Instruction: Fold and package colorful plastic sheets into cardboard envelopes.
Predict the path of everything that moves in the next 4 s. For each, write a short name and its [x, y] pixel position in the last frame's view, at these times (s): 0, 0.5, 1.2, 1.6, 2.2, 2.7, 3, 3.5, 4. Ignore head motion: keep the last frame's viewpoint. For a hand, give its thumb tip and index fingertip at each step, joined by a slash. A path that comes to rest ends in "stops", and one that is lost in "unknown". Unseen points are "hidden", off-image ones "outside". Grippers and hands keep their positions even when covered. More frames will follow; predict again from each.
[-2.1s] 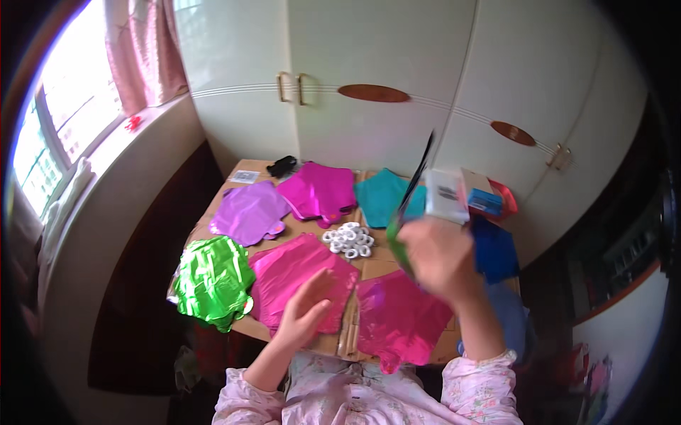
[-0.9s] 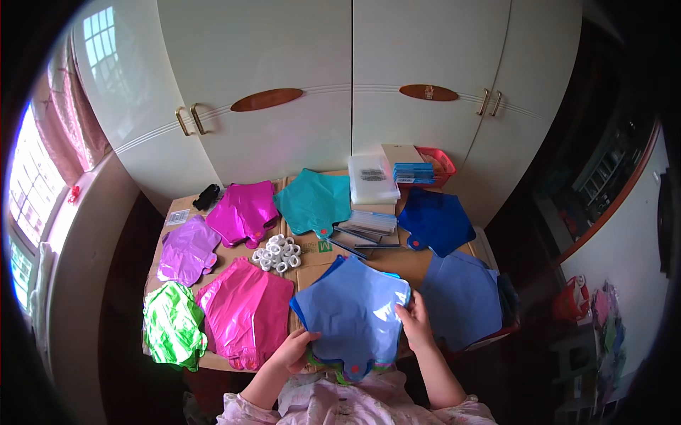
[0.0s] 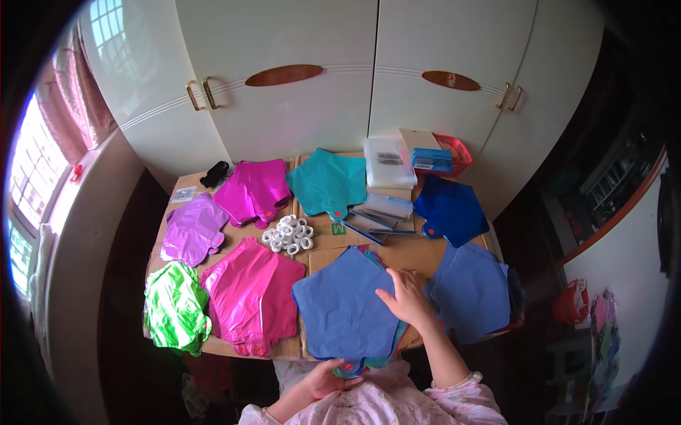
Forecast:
left hand: [344, 361]/[359, 365] [361, 358]/[381, 365] [370, 365]/[370, 374] [365, 366]/[375, 372] [361, 359]/[377, 370] [350, 347]/[373, 359] [357, 353]/[373, 364] [350, 348]/[373, 362] [363, 357]/[368, 366]
right hand: [378, 292]/[391, 269] [383, 296]/[390, 275] [370, 267]/[376, 248] [350, 253]/[353, 250] [349, 252]/[355, 255] [348, 252]/[354, 254] [352, 257]/[356, 258] stops

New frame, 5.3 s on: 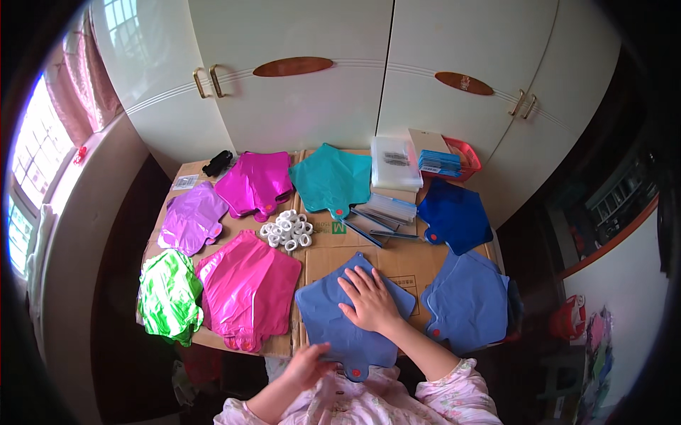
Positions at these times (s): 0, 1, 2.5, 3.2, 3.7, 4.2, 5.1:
stack of colorful star-shaped foil sheets (blue top, pink back): [349, 316] [360, 314] [360, 316] [359, 316] [358, 316] [361, 317] [360, 305]
left hand: [327, 343]/[335, 341] [335, 327]/[328, 323] [341, 337]/[341, 293] [342, 340]/[343, 293] [338, 342]/[343, 294] [340, 332]/[340, 286] [332, 306]/[337, 276]
right hand: [342, 304]/[342, 279] [340, 314]/[332, 290] [358, 294]/[360, 289] [358, 296]/[359, 289] [358, 295]/[359, 288] [353, 319]/[353, 298] [350, 308]/[349, 285]

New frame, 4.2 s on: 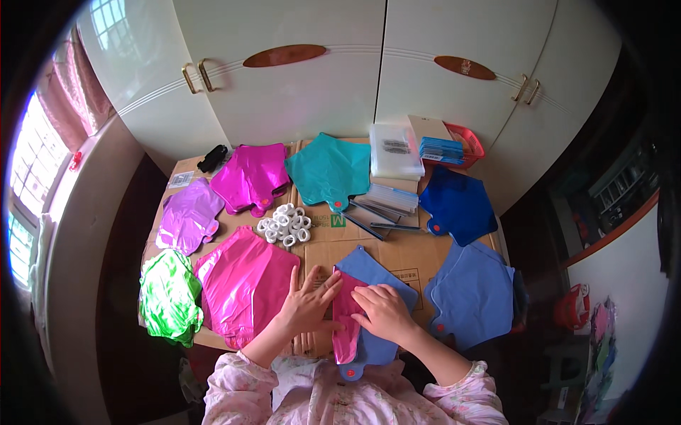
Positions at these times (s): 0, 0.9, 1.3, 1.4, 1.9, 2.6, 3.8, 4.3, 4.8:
stack of colorful star-shaped foil sheets (blue top, pink back): [364, 312] [362, 300] [362, 301] [362, 301] [364, 297] [361, 302] [360, 301] [348, 299] [349, 297]
left hand: [342, 328]/[342, 280] [334, 301]/[339, 270] [340, 347]/[341, 294] [339, 349]/[341, 294] [341, 336]/[338, 283] [343, 341]/[347, 284] [346, 343]/[358, 293] [347, 341]/[346, 294] [336, 288]/[331, 284]
right hand: [355, 315]/[355, 293] [353, 303]/[351, 280] [351, 310]/[351, 279] [350, 316]/[351, 279] [348, 343]/[350, 298] [356, 318]/[361, 281] [386, 294]/[400, 287] [353, 319]/[362, 293] [352, 315]/[358, 295]

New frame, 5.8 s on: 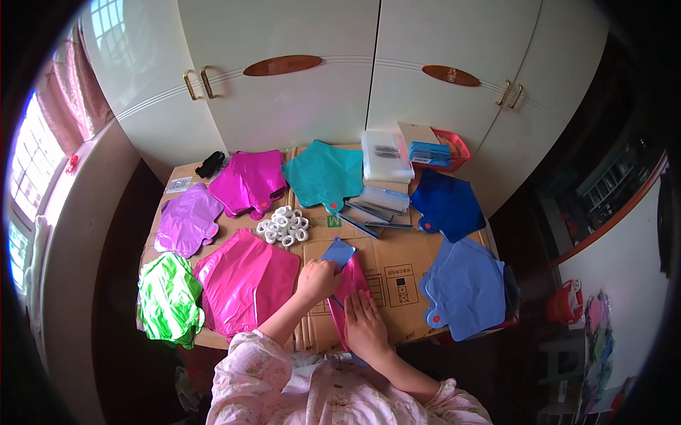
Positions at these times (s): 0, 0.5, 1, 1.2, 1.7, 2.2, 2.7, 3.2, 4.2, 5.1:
left hand: [339, 276]/[333, 276] [356, 257]/[351, 256] [356, 255]/[350, 245] [356, 256]/[350, 247] [356, 256]/[351, 247] [320, 297]/[321, 277] [331, 291]/[326, 277] stops
right hand: [348, 319]/[350, 297] [347, 318]/[348, 296] [344, 321]/[343, 298] [345, 321]/[344, 298] [344, 323]/[341, 301] [344, 322]/[340, 302] stops

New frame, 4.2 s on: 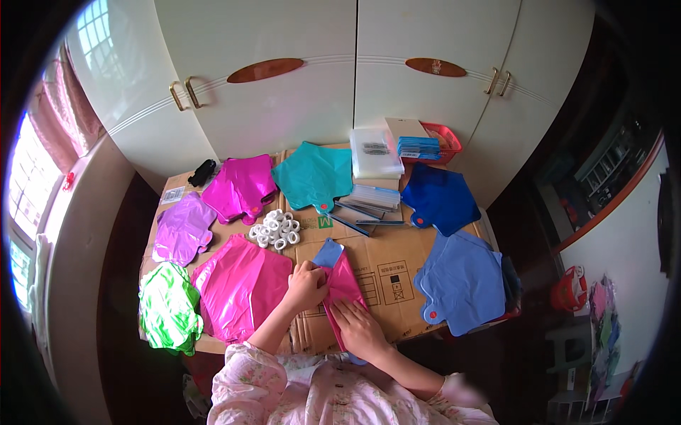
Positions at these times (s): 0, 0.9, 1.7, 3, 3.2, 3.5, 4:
left hand: [326, 287]/[319, 284] [326, 287]/[322, 281] [313, 283]/[324, 270] [346, 329]/[349, 285] [346, 330]/[349, 285] [341, 328]/[340, 290] [330, 295]/[327, 286]
right hand: [342, 325]/[334, 306] [342, 326]/[334, 307] [344, 325]/[336, 302] [380, 292]/[395, 283] [378, 296]/[388, 286] [348, 308]/[350, 282] [342, 312]/[343, 289]

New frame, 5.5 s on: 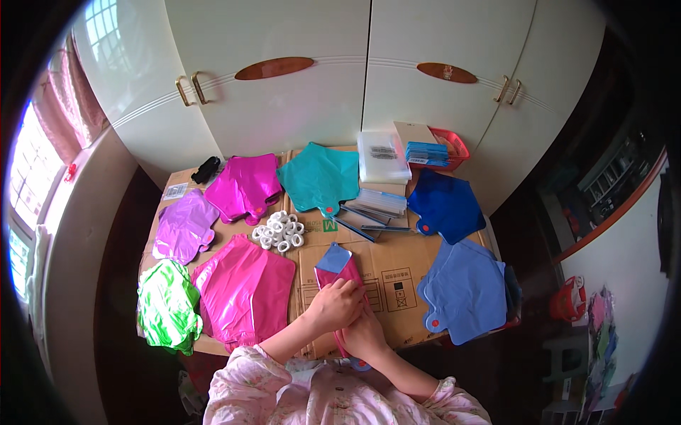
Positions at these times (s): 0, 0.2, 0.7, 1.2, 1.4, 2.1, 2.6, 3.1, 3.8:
left hand: [359, 306]/[360, 290] [357, 295]/[356, 277] [348, 276]/[350, 254] [349, 276]/[348, 245] [351, 276]/[351, 245] [348, 276]/[349, 245] [349, 278]/[349, 246] [332, 283]/[310, 246] [328, 304]/[315, 298]
right hand: [339, 326]/[342, 309] [338, 325]/[340, 307] [339, 321]/[339, 297] [361, 284]/[355, 276] [359, 268]/[354, 260] [374, 328]/[369, 304] [357, 326]/[351, 314] [351, 326]/[343, 309] [343, 323]/[338, 313]

